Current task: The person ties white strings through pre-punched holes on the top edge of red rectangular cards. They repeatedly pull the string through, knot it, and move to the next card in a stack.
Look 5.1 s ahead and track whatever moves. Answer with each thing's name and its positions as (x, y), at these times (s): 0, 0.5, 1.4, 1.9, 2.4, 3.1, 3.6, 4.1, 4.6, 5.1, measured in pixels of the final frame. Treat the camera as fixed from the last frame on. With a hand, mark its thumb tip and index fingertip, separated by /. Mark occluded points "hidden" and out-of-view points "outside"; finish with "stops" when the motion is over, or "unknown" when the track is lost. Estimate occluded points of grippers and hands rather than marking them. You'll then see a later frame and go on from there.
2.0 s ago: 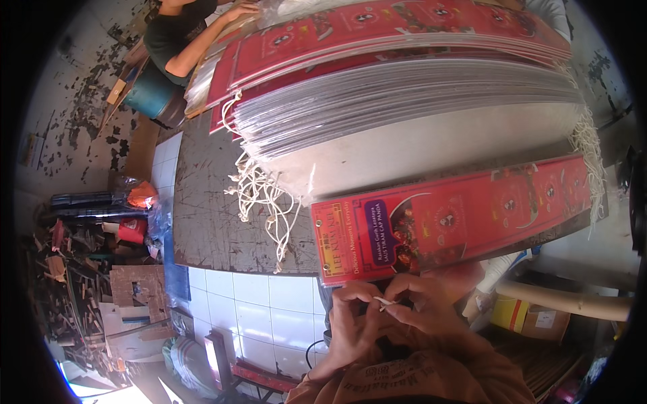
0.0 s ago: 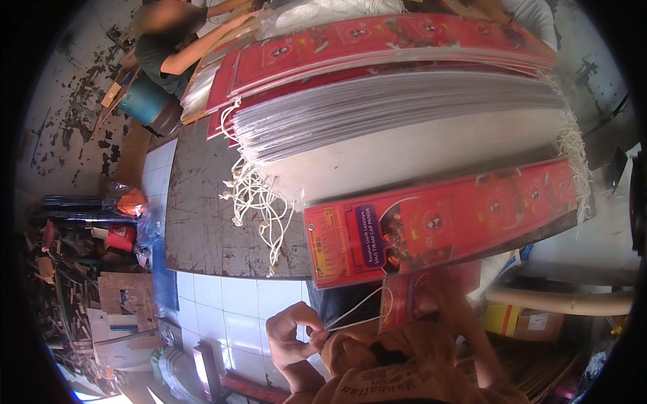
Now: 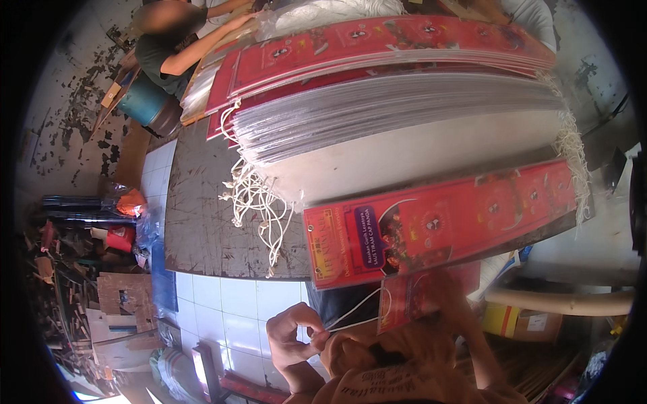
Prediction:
red printed card with white back: (430, 291) (449, 303) (410, 165) (415, 162) stops
white string: (354, 310) (350, 303) (305, 236) (297, 226) (291, 232) stops
left hand: (328, 330)/(318, 327) (321, 307)/(314, 302) (305, 272)/(300, 262) (288, 228)/(292, 212) (261, 228)/(277, 236) (244, 223)/(260, 233) stops
right hand: (428, 313)/(431, 281) (477, 321)/(484, 310) (424, 164)/(418, 136) (428, 152)/(394, 126) (444, 174)/(448, 116) (579, 369)/(508, 385) (583, 356)/(513, 376) (425, 305)/(436, 236) (413, 283)/(433, 242) (400, 286)/(417, 232)

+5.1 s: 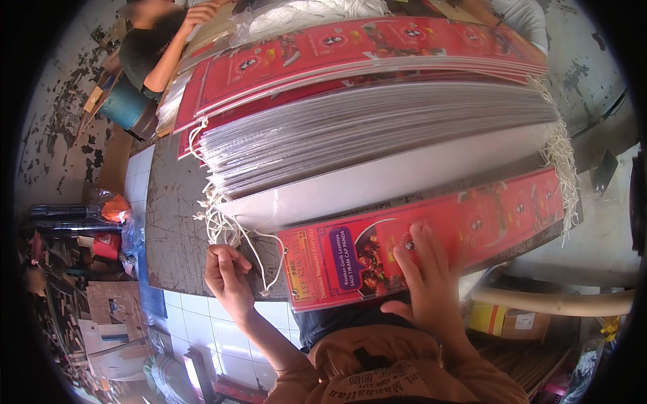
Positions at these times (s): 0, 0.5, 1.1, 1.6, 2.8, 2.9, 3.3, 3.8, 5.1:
right hand: (378, 306)/(397, 251) (383, 321)/(390, 266) (399, 286)/(410, 245) (404, 285)/(411, 246) stops

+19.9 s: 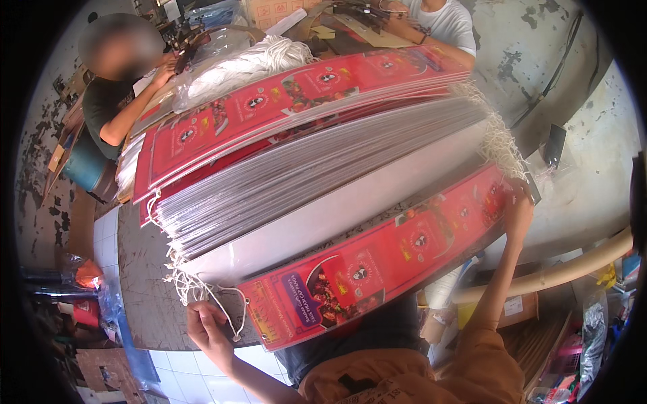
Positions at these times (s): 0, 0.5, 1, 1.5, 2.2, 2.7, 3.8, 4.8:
red printed card with white back: (378, 267) (378, 267) (378, 267) (378, 267) (378, 267) (378, 267) (378, 265) (383, 280)
white string: hidden hidden (484, 185) (415, 275) (390, 300) (396, 301) (409, 284) (396, 316)
left hand: (198, 308)/(213, 313) (203, 308)/(216, 311) (204, 309)/(217, 311) (189, 329)/(205, 330) (330, 368)/(312, 351) (332, 362)/(316, 354) (271, 341)/(259, 337) (253, 373)/(267, 352)
right hand: (510, 192)/(511, 181) (507, 180)/(507, 174) (476, 201)/(474, 198) (337, 315)/(338, 306) (331, 361)/(331, 354) (334, 362)/(336, 352) (347, 303)/(334, 291) (321, 363)/(304, 355)

